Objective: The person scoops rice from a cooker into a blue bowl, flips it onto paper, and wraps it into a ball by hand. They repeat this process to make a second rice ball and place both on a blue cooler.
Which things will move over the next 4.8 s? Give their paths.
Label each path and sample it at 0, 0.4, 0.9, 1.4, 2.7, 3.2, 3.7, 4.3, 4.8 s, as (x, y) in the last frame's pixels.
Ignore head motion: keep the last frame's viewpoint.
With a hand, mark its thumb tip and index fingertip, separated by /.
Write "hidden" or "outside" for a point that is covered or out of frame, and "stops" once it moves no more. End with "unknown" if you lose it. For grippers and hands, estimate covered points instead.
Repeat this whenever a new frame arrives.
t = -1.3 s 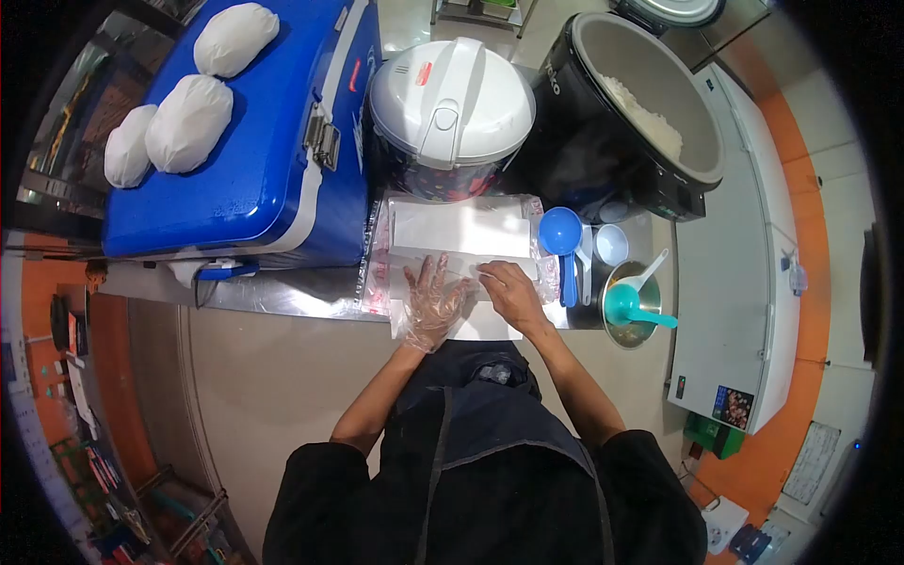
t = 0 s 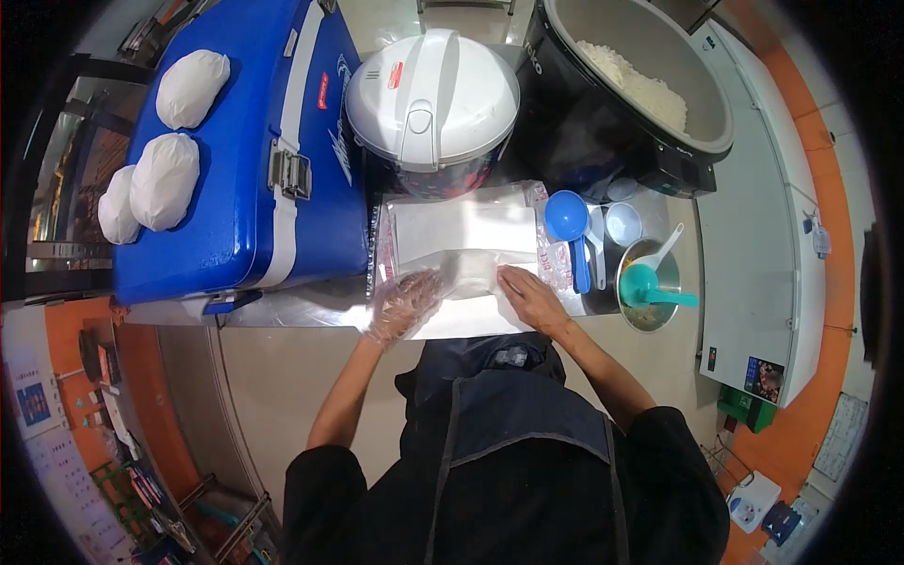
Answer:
paper-wrapped rice ball: (470, 273) (472, 273) (469, 270) (468, 269) (467, 285) (458, 293) (430, 292) hidden hidden
left hand: (425, 294)/(435, 274) (414, 289)/(441, 277) (437, 270)/(434, 248) (434, 274)/(437, 265) (478, 293)/(470, 267) (450, 279)/(456, 274) (429, 303)/(407, 278) (412, 213)/(407, 209) (422, 241)/(411, 235)
right hand: (514, 294)/(501, 273) (517, 292)/(503, 275) (501, 267)/(506, 256) (502, 268)/(500, 262) (478, 270)/(479, 255) (461, 272)/(473, 262) (670, 1)/outside unknown

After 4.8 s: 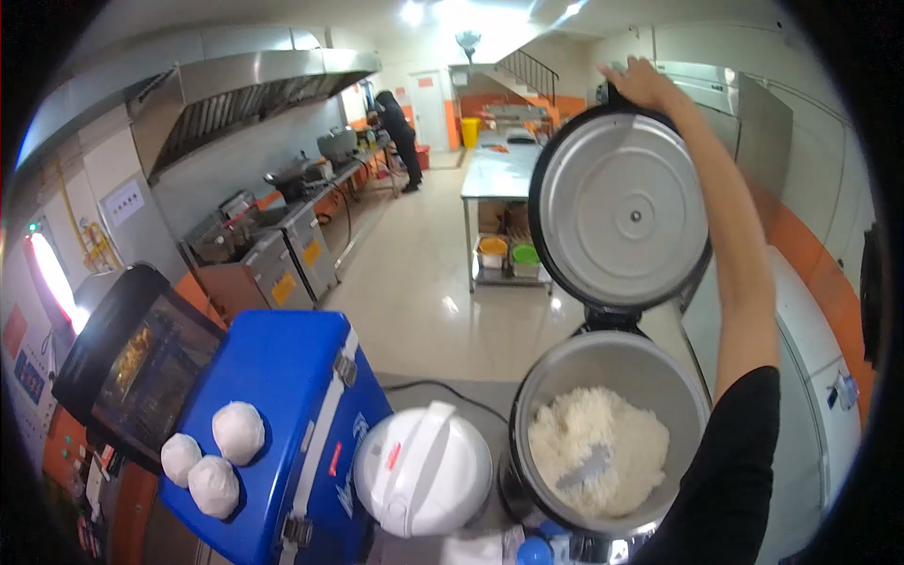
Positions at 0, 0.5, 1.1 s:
black rice cooker lid with silver inner plate: (623, 212) (656, 297) (611, 445)
left hand: (400, 563)/(396, 553) outside outside
right hand: (604, 73)/(614, 65) (746, 242)/(729, 174) (636, 543)/(636, 531)

